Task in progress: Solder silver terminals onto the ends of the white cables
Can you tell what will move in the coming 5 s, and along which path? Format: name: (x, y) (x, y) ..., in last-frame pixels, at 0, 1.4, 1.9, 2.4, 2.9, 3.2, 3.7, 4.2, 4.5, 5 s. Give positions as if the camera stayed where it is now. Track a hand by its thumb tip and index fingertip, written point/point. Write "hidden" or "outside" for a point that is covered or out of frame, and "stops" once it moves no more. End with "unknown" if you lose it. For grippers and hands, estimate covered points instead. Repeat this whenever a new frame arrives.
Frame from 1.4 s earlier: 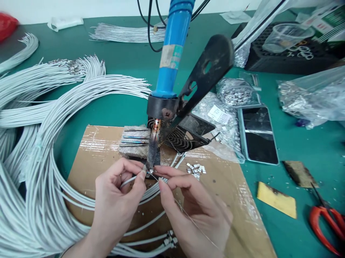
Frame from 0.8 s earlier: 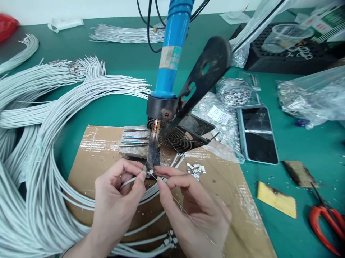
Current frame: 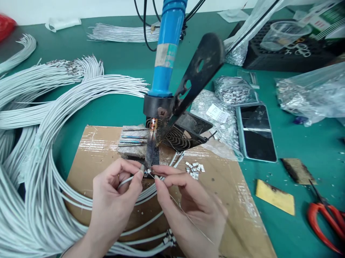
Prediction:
white cable: (125, 181) (127, 183) (150, 206) (153, 229) (154, 231) (155, 230) (158, 218) stops
white cable: hidden hidden hidden hidden hidden (151, 209) (154, 215) outside (145, 247) (139, 243)
thin solder wire: (183, 212) (185, 217) (198, 241) outside outside outside outside (240, 231) (228, 221) (229, 227)
small silver terminal: (148, 171) (149, 173) (156, 197) (158, 218) (164, 217) (166, 217) (169, 206) stops
small silver terminal: hidden hidden hidden hidden hidden hidden hidden hidden (195, 176) (193, 186)
left hand: (140, 172)/(140, 178) (144, 174)/(142, 182) (157, 204)/(152, 212) (164, 247)/(152, 237) (133, 211)/(133, 206) (126, 202)/(128, 201) (120, 213)/(122, 217) unknown
right hand: (159, 180)/(159, 191) (160, 180)/(160, 189) (166, 191)/(164, 210) (166, 213)/(166, 235) (173, 214)/(176, 238) (175, 214)/(178, 238) (244, 229)/(205, 219) (204, 186)/(200, 185) (200, 181)/(194, 181) (194, 189)/(192, 186)

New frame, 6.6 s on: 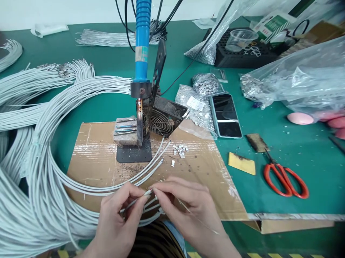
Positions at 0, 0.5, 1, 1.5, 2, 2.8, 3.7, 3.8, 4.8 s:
white cable: (131, 204) (134, 204) (134, 204) (135, 207) (132, 210) (133, 198) (126, 187) (126, 187) (129, 179)
thin solder wire: (190, 211) (185, 210) (183, 206) (182, 205) (186, 207) (176, 222) (183, 202) (183, 202) (175, 209)
small silver terminal: (150, 191) (149, 194) (148, 193) (150, 198) (150, 205) (147, 189) (145, 183) (145, 183) (144, 178)
left hand: (146, 194)/(145, 207) (146, 192)/(141, 211) (146, 193)/(141, 208) (151, 199)/(144, 212) (152, 201)/(141, 217) (150, 185)/(143, 194) (143, 182)/(138, 189) (143, 182)/(138, 189) (145, 180)/(140, 183)
right hand: (157, 186)/(150, 195) (151, 194)/(139, 190) (150, 193)/(143, 191) (149, 197)/(146, 199) (146, 208)/(147, 207) (149, 194)/(141, 196) (150, 186)/(145, 184) (149, 186)/(144, 184) (152, 183)/(146, 181)

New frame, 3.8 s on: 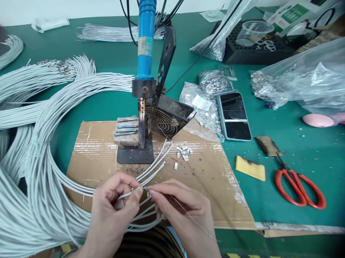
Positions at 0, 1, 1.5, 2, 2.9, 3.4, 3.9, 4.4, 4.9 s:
white cable: (125, 195) (128, 190) (130, 190) (131, 190) (124, 174) (126, 169) (125, 163) (124, 160) (124, 160)
thin solder wire: (187, 212) (178, 219) (191, 202) (193, 201) (173, 187) (171, 187) (172, 180) (172, 177) (171, 177)
small silver terminal: (146, 188) (144, 184) (150, 186) (150, 187) (143, 167) (144, 160) (143, 154) stops
left hand: (144, 187)/(138, 194) (146, 185)/(141, 188) (147, 188)/(145, 191) (150, 187)/(145, 191) (139, 169)/(137, 173) (139, 162)/(140, 167) (140, 156)/(139, 160) (136, 151)/(138, 156) (137, 152)/(138, 157)
right hand: (150, 192)/(145, 190) (153, 188)/(147, 187) (152, 184)/(148, 182) (153, 185)/(149, 180) (164, 170)/(162, 186) (159, 169)/(158, 180) (157, 163)/(157, 172) (156, 159)/(157, 168) (157, 161)/(158, 169)

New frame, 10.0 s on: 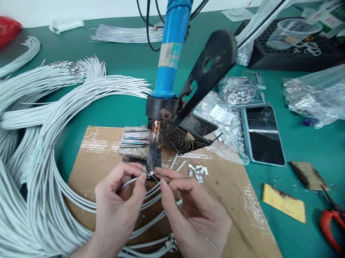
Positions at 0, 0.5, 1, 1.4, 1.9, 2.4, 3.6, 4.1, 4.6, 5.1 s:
white cable: (129, 182) (129, 182) (129, 181) (129, 182) (128, 182) (128, 182) (129, 183) (128, 183) (131, 189) (152, 224)
thin solder wire: (184, 213) (184, 213) (185, 213) (185, 214) (184, 213) (184, 214) (185, 214) (186, 215) (197, 216) (199, 239)
small silver terminal: (151, 173) (151, 172) (152, 173) (151, 173) (151, 173) (151, 173) (151, 174) (151, 174) (152, 175) (157, 211)
left hand: (143, 174)/(144, 180) (142, 172)/(144, 179) (143, 173)/(144, 178) (142, 173)/(144, 178) (142, 173)/(144, 179) (141, 173)/(143, 180) (142, 173)/(144, 180) (144, 173)/(145, 180) (146, 176)/(144, 186) (162, 225)/(150, 222)
right hand: (162, 183)/(164, 195) (162, 183)/(163, 194) (162, 183)/(163, 195) (162, 183)/(163, 194) (162, 183)/(162, 194) (161, 182)/(162, 193) (159, 182)/(159, 189) (159, 182)/(159, 189) (168, 174)/(161, 178) (159, 195)/(159, 217)

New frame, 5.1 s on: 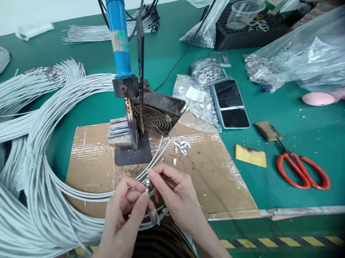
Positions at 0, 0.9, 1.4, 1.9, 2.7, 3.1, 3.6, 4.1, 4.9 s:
white cable: (146, 194) (151, 214) (151, 212) (151, 209) (151, 209) (163, 203) (175, 198) (175, 198) hidden
white cable: hidden hidden hidden hidden hidden (145, 182) (141, 183) outside (140, 209)
thin solder wire: (182, 193) (187, 211) (187, 207) (185, 203) (189, 210) (205, 211) (229, 204) (264, 208) (192, 216)
small silver terminal: (148, 182) (152, 199) (152, 198) (151, 195) (153, 197) (171, 189) (188, 185) (188, 185) hidden
left hand: (149, 188)/(144, 194) (153, 212)/(145, 213) (154, 212)/(145, 210) (155, 209)/(146, 209) (153, 206)/(146, 208) (132, 195)/(134, 190) (123, 191)/(120, 195) outside (155, 211)/(152, 224)
right hand: (148, 169)/(151, 187) (151, 187)/(156, 207) (145, 188)/(155, 204) (147, 181)/(155, 201) (151, 182)/(156, 201) (172, 180)/(172, 195) (221, 181)/(197, 186) (290, 189)/(226, 190) (153, 208)/(161, 215)

